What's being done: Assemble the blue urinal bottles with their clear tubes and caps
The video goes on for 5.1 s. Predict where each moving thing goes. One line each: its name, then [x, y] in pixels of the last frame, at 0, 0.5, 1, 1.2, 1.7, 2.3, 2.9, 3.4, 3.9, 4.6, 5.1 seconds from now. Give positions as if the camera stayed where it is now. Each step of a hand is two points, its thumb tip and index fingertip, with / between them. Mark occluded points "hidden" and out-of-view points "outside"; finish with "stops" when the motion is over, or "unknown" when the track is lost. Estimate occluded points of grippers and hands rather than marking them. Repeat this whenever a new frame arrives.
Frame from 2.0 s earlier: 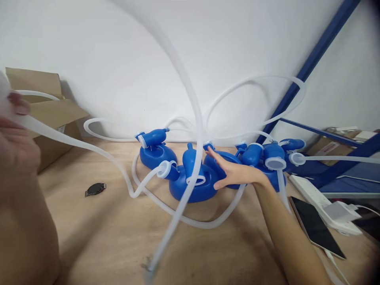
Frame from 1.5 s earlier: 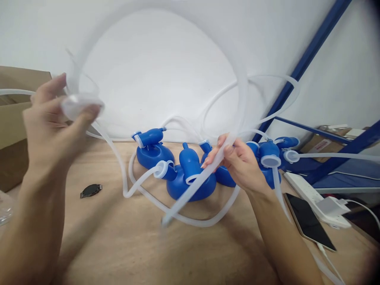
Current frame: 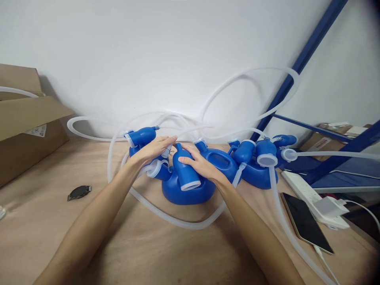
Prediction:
blue funnel cup: [185, 169] [185, 171] [183, 172] [184, 172] [183, 172] [184, 175] [180, 172] [178, 168] stops
clear tube with connector cap: [140, 118] [179, 98] [182, 98] [182, 100] [180, 97] [188, 96] [184, 93] [186, 98] stops
clear cap with strap: hidden [155, 147] [158, 149] [159, 150] [159, 152] [162, 156] [159, 156] [161, 157] [159, 158] [159, 156] [156, 155]
left hand: [179, 136]/[176, 148] [167, 128]/[166, 135] [172, 131]/[168, 138] [173, 131]/[166, 137] [178, 139]/[170, 139] [177, 145]/[176, 145] [173, 144]/[172, 143] [173, 145]/[172, 146] [171, 148]/[174, 147] [168, 144]/[168, 148] [167, 147]/[168, 138]
right hand: [176, 157]/[175, 142] [180, 158]/[179, 151] [180, 161]/[177, 153] [180, 161]/[177, 153] [179, 161]/[177, 153] [177, 159]/[175, 153] [183, 198]/[175, 155] [188, 193]/[175, 153] [184, 198]/[174, 154] stops

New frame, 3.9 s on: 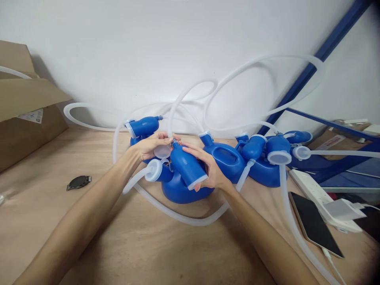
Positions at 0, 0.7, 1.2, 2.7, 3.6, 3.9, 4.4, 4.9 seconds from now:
clear tube with connector cap: [195, 84] [193, 84] [193, 85] [194, 100] [195, 111] [194, 107] [194, 102] [194, 100]
clear cap with strap: [163, 150] [162, 149] [160, 147] [160, 147] hidden hidden hidden [150, 155]
left hand: [176, 140]/[179, 139] [173, 135]/[173, 140] [171, 139]/[173, 129] [175, 131]/[174, 143] [177, 136]/[172, 148] [176, 135]/[172, 149] [167, 134]/[168, 128] [168, 141]/[172, 145]
right hand: [190, 195]/[180, 147] [188, 197]/[180, 148] [188, 198]/[181, 148] [185, 198]/[178, 151] [184, 197]/[177, 154] [186, 196]/[178, 153] stops

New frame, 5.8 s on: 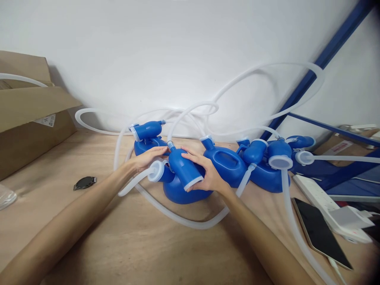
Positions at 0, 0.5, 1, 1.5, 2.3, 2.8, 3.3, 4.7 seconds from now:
blue funnel cup: [184, 169] [184, 169] [184, 169] [184, 168] [188, 174] [182, 157] [187, 155] [198, 177]
clear tube with connector cap: [193, 106] [193, 105] [194, 105] [193, 105] [202, 107] [203, 109] [206, 113] [211, 112]
clear cap with strap: hidden hidden hidden hidden [165, 178] hidden hidden [175, 182]
left hand: [169, 147]/[172, 151] [172, 147]/[169, 150] [172, 146]/[163, 154] [172, 146]/[164, 154] [188, 157]/[192, 130] [205, 181]/[212, 177] [205, 174]/[215, 164] [183, 137]/[194, 144]
right hand: [184, 196]/[179, 153] [185, 196]/[180, 153] [184, 195]/[180, 153] [184, 194]/[180, 153] [198, 182]/[181, 153] [189, 159]/[182, 145] [194, 155]/[188, 145] [189, 187]/[185, 158]

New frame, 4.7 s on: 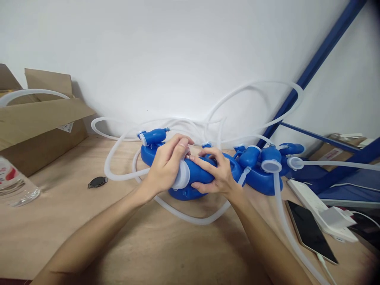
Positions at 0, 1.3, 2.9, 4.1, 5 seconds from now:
blue funnel cup: [198, 172] [197, 177] [198, 171] [184, 150] [184, 150]
clear tube with connector cap: [208, 123] [204, 121] [202, 116] [197, 107] [196, 107]
clear cap with strap: [181, 174] [176, 178] [180, 173] [168, 147] [166, 153]
left hand: [187, 140]/[195, 147] [190, 187]/[207, 157] [185, 176]/[197, 159] [180, 154]/[185, 153] [181, 156]/[185, 159]
right hand: [191, 181]/[188, 158] [186, 171]/[181, 170] [187, 152]/[184, 161] [191, 158]/[193, 156] [186, 161]/[193, 159]

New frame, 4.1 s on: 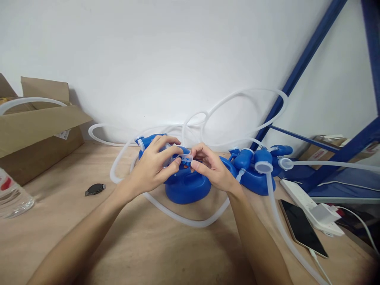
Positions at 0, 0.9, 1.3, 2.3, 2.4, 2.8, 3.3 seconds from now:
blue funnel cup: [183, 154] [183, 155] [184, 152] [187, 155] [185, 155] [177, 155] [191, 168]
clear tube with connector cap: [194, 116] [193, 116] [194, 112] [192, 117] [190, 116] [193, 107] [205, 118]
clear cap with strap: [168, 152] [166, 158] [168, 156] [171, 156] [169, 157] [162, 158] [185, 179]
left hand: [179, 158]/[183, 157] [181, 160]/[184, 162] [181, 158]/[185, 160] [183, 170]/[197, 162] [181, 170]/[196, 155] [173, 164]/[177, 142] [189, 188]/[194, 165]
right hand: [189, 162]/[191, 160] [185, 164]/[191, 162] [186, 168]/[193, 165] [192, 168]/[203, 171] [194, 167]/[205, 169] [184, 175]/[185, 170] [199, 176]/[195, 168]

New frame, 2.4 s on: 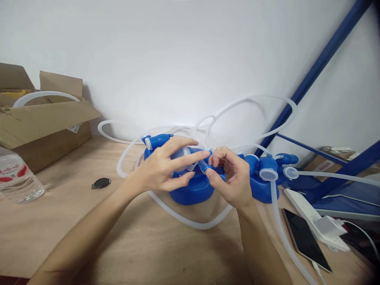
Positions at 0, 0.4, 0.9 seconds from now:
blue funnel cup: [196, 156] [187, 155] [196, 169]
clear tube with connector cap: [204, 119] [206, 111] [213, 121]
clear cap with strap: [180, 157] [172, 157] [190, 180]
left hand: [191, 170]/[207, 157] [182, 164]/[186, 143] [195, 188]/[200, 166]
right hand: [204, 168]/[215, 171] [193, 175]/[194, 171] [203, 177]/[199, 170]

